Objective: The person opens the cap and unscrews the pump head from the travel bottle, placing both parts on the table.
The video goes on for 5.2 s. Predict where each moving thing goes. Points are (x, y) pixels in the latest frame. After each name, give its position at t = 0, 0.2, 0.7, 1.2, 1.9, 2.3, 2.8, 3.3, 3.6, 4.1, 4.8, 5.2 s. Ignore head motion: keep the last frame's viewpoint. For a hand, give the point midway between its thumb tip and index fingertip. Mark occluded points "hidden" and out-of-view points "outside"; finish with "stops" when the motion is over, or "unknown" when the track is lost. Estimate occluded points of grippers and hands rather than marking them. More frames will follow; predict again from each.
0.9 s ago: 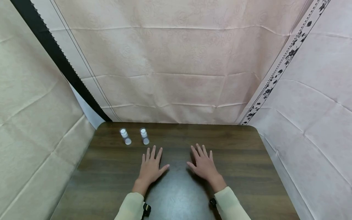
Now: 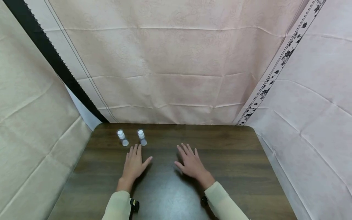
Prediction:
small clear travel bottle: (143, 141) (143, 141) (143, 141) (143, 141) (143, 140) (145, 140) (151, 142) (157, 144) (162, 145) (170, 147) (180, 149) (181, 150)
clear plastic cap: (141, 133) (141, 133) (141, 133) (141, 133) (141, 132) (145, 132) (154, 134) (162, 137) (169, 139) (179, 143) (189, 148) (190, 149)
white pump head: (141, 134) (141, 134) (141, 134) (141, 134) (142, 134) (145, 134) (153, 136) (161, 139) (168, 140) (178, 144) (186, 148) (187, 149)
left hand: (144, 151) (142, 148) (141, 140) (141, 135) (142, 137) (146, 138) (152, 140) (160, 141) (165, 143) (172, 146) (179, 148) (180, 150)
right hand: (175, 154) (172, 154) (165, 154) (162, 154) (160, 152) (163, 149) (169, 143) (175, 141) (179, 139) (183, 140) (185, 147) (186, 148)

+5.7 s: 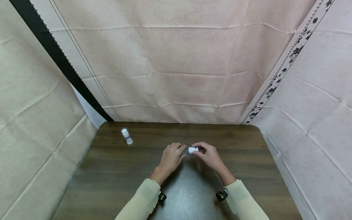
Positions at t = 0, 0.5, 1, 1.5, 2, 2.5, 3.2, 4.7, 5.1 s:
small clear travel bottle: (186, 151) (186, 152) (185, 153) (183, 153) (178, 151) (177, 152) stops
clear plastic cap: (195, 150) (196, 151) (195, 151) (198, 151) (202, 148) (200, 145) (197, 141) stops
white pump head: (193, 150) (193, 151) (192, 152) (190, 151) (185, 149) stops
left hand: (185, 150) (185, 152) (185, 152) (182, 152) (178, 151) stops
right hand: (192, 149) (192, 150) (191, 151) (194, 150) (201, 147) (199, 145) (195, 141) (191, 142) (194, 140)

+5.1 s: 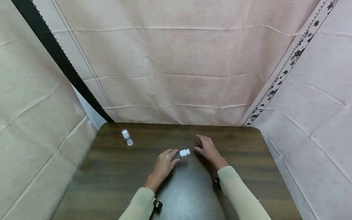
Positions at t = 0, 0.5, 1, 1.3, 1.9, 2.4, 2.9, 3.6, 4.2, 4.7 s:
small clear travel bottle: (177, 155) (180, 156) (183, 157) (187, 159) (191, 160) stops
white pump head: (184, 153) (188, 153) (190, 155) (193, 158) (197, 160) stops
left hand: (178, 155) (181, 155) (183, 157) (186, 158) (190, 159) stops
right hand: (194, 141) (202, 144) (203, 150) (199, 153) (196, 157) (196, 159) (197, 159) (196, 161) (198, 156) (198, 158)

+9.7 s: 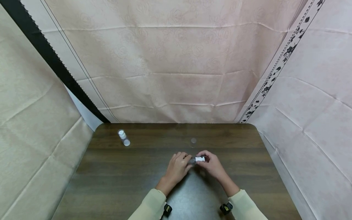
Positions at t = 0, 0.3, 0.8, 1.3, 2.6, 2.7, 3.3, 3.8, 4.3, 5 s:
small clear travel bottle: (192, 161) (191, 161) (191, 160) (189, 159) (185, 158) (185, 158) (184, 157) (178, 147) (178, 141) (179, 139)
white pump head: (200, 159) (199, 159) (199, 158) (203, 151) (206, 143) stops
left hand: (191, 161) (190, 161) (191, 161) (188, 160) (184, 158) (184, 158) (184, 157) (179, 147) (179, 141) (180, 139)
right hand: (196, 159) (196, 159) (196, 159) (201, 152) (204, 141) (204, 141) (204, 142) (209, 143) (209, 149) (198, 163)

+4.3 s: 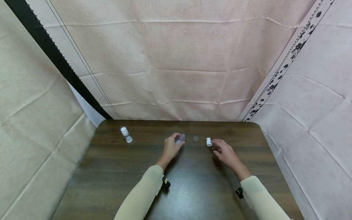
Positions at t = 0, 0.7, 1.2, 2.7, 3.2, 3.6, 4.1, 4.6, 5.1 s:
left hand: (182, 139) (182, 136) (182, 137) (148, 141) (130, 143) (122, 140) (124, 135) (126, 135) (128, 135)
right hand: (211, 147) (201, 161) (199, 163) (179, 151) (171, 153) (167, 153) (161, 155) (159, 156) (163, 155)

